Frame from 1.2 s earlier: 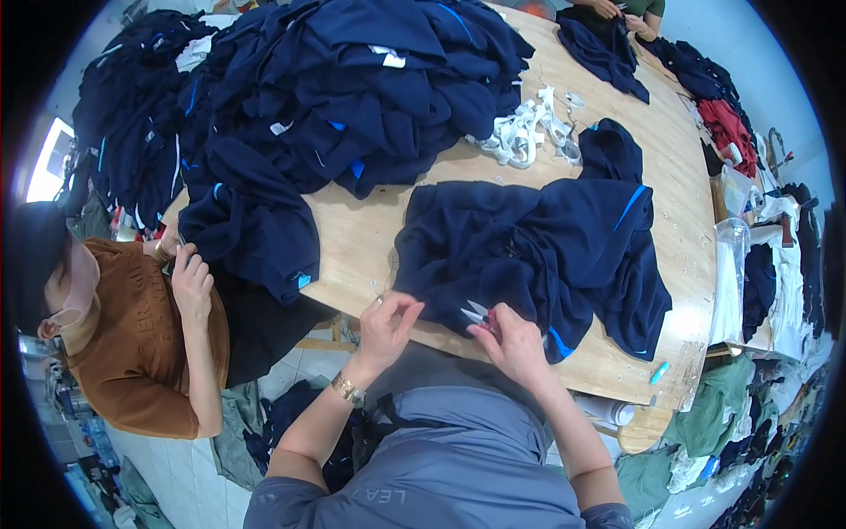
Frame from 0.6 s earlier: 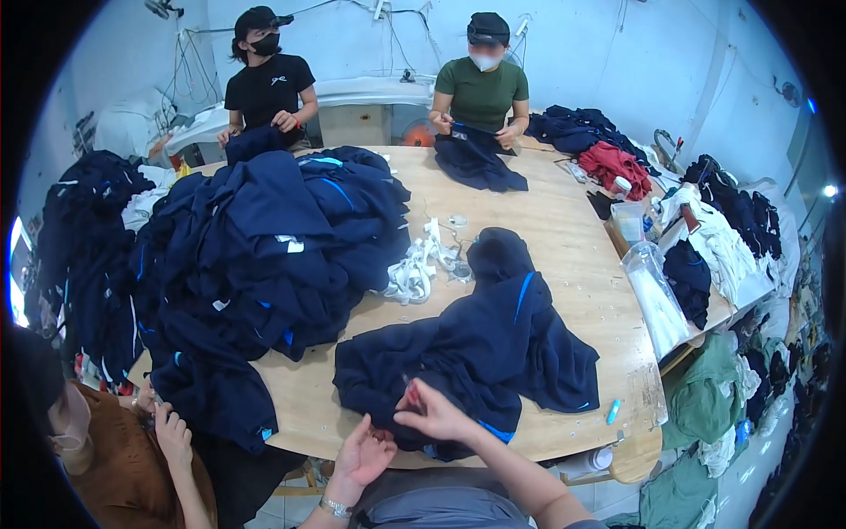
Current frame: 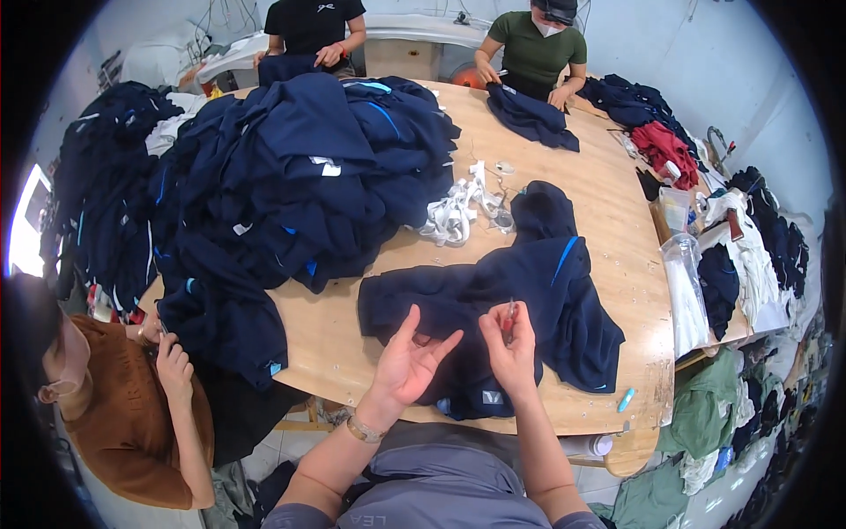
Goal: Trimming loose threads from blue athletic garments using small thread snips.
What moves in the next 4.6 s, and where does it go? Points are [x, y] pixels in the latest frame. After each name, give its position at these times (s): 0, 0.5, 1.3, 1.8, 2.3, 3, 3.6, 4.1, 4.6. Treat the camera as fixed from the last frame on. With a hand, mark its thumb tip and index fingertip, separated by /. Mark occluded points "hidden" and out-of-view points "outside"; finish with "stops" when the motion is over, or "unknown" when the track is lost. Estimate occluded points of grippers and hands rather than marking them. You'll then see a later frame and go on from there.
red-handled thread snips: [509, 320] [486, 328] [460, 337] [464, 334] [480, 349] [472, 318] [464, 308] [474, 343] [460, 355]
navy athletic shirt with blue stripes: [502, 294] [500, 296] [498, 296] [478, 304] [481, 312] [484, 298] stops
left hand: [409, 309]/[432, 311] [420, 318]/[427, 342] [421, 322]/[435, 328] [380, 337]/[383, 337] [405, 355]/[417, 354] [418, 339]/[411, 312] [421, 338]/[418, 311] [421, 332]/[412, 308] [433, 337]/[422, 318]
right hand: [480, 321]/[493, 321] [446, 356]/[472, 349] [454, 346]/[476, 347] [453, 360]/[467, 342] [464, 364]/[473, 353] [438, 334]/[459, 332] [437, 324]/[459, 320] [463, 351]/[485, 349] [459, 365]/[484, 359]

